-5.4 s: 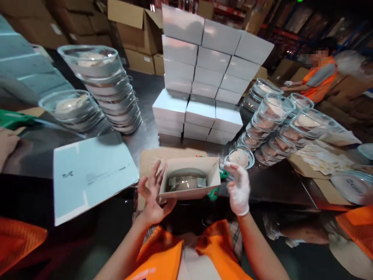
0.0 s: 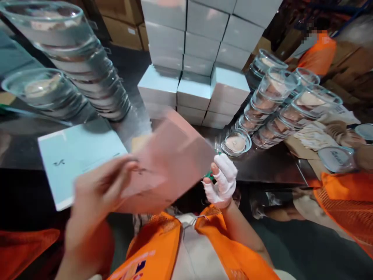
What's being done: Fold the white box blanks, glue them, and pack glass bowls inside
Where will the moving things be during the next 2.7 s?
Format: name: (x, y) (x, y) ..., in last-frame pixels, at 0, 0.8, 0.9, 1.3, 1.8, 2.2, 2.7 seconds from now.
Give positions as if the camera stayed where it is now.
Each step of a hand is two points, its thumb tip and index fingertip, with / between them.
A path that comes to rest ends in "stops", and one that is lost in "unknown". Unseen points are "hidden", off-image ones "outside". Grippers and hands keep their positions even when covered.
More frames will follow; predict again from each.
white cardboard box: (163, 167) (171, 211) (173, 213) (166, 202) (179, 189) (190, 188) (190, 193)
left hand: (141, 181)/(146, 173) (164, 211)/(175, 198) (170, 221)/(178, 196) (149, 216)/(151, 185) (158, 197)/(143, 172) (175, 203)/(173, 183) (181, 208)/(178, 198)
right hand: (205, 178)/(209, 164) (187, 227)/(172, 210) (187, 237)/(170, 214) (219, 191)/(211, 176) (207, 178)/(209, 157) (207, 193)/(220, 166) (208, 181)/(217, 168)

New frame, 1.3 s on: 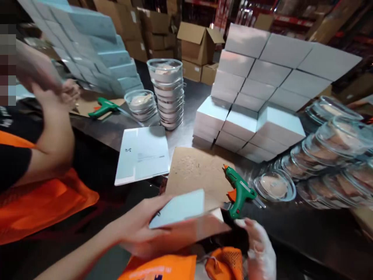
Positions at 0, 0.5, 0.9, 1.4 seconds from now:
white cardboard box: (186, 220) (202, 212) (213, 218) (211, 223)
left hand: (172, 227)/(182, 197) (185, 212)/(178, 180) (195, 227)/(197, 202) (199, 236)/(199, 222)
right hand: (247, 240)/(239, 214) (237, 217)/(242, 191) (234, 235)/(254, 208) (235, 219)/(248, 208)

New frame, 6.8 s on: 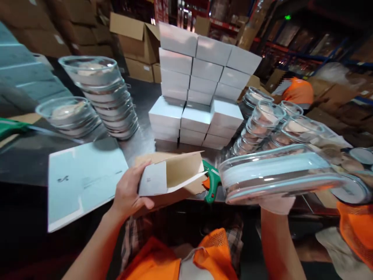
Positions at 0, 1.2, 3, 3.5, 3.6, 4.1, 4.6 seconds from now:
white cardboard box: (170, 179) (164, 177) (172, 184) (174, 182) (173, 182) (178, 203) (186, 205)
green glue gun: (212, 179) (212, 179) (212, 179) (213, 178) (211, 177) (230, 174) (202, 211)
lidded glass bowl: (277, 174) (226, 177) hidden hidden hidden hidden hidden
left hand: (154, 205)/(149, 160) (160, 199)/(148, 158) (153, 195)/(146, 180) (163, 208)/(158, 188) (166, 199)/(160, 187) (171, 199)/(167, 193) (183, 202)/(181, 194)
right hand: (252, 182)/(245, 173) (231, 164)/(228, 163) (191, 176)/(196, 162) (218, 182)/(216, 190) (209, 189)/(214, 190) (215, 190)/(218, 189) (194, 218)/(199, 220)

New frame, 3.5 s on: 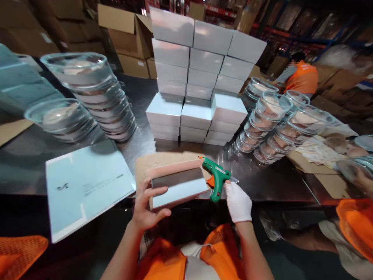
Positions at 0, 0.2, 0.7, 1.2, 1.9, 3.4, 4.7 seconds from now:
white cardboard box: (178, 187) (176, 186) (184, 207) (192, 209) (186, 208) (182, 196) (197, 107)
white cardboard box: (89, 187) (89, 187) (89, 187) (89, 187) (89, 187) (89, 187) (156, 196)
green glue gun: (217, 176) (216, 174) (236, 171) (208, 212) (227, 181) (214, 173) (214, 173)
left hand: (168, 211)/(162, 190) (171, 201)/(163, 189) (177, 202)/(171, 194) (189, 203)/(186, 196) (180, 205)/(174, 197) (151, 176)/(151, 168) (131, 208)/(130, 202)
right hand: (223, 179)/(221, 187) (214, 186)/(219, 187) (221, 188)/(224, 187) (202, 220)/(207, 220) (216, 188)/(213, 192) (194, 222)/(190, 217) (202, 197)/(201, 179)

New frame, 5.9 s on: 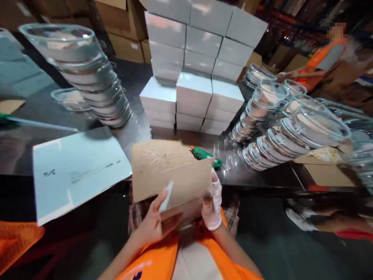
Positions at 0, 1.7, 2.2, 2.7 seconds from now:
white cardboard box: (186, 193) (184, 188) (178, 191) (186, 197)
green glue gun: (205, 156) (195, 186) (210, 158) (211, 150)
left hand: (178, 214)/(177, 202) (179, 185)/(178, 176) (166, 186)/(161, 178) (175, 194)/(170, 182)
right hand: (206, 198)/(209, 172) (195, 192)/(196, 193) (209, 160)/(203, 169) (200, 169)/(194, 163)

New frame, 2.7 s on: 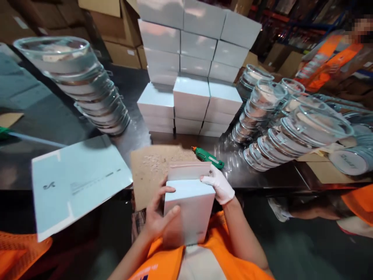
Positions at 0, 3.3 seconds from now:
white cardboard box: (188, 206) (184, 175)
lidded glass bowl: (322, 124) (184, 175)
left hand: (176, 202)/(171, 190) (169, 195)/(163, 178)
right hand: (201, 175)/(195, 168) (208, 186)/(200, 169)

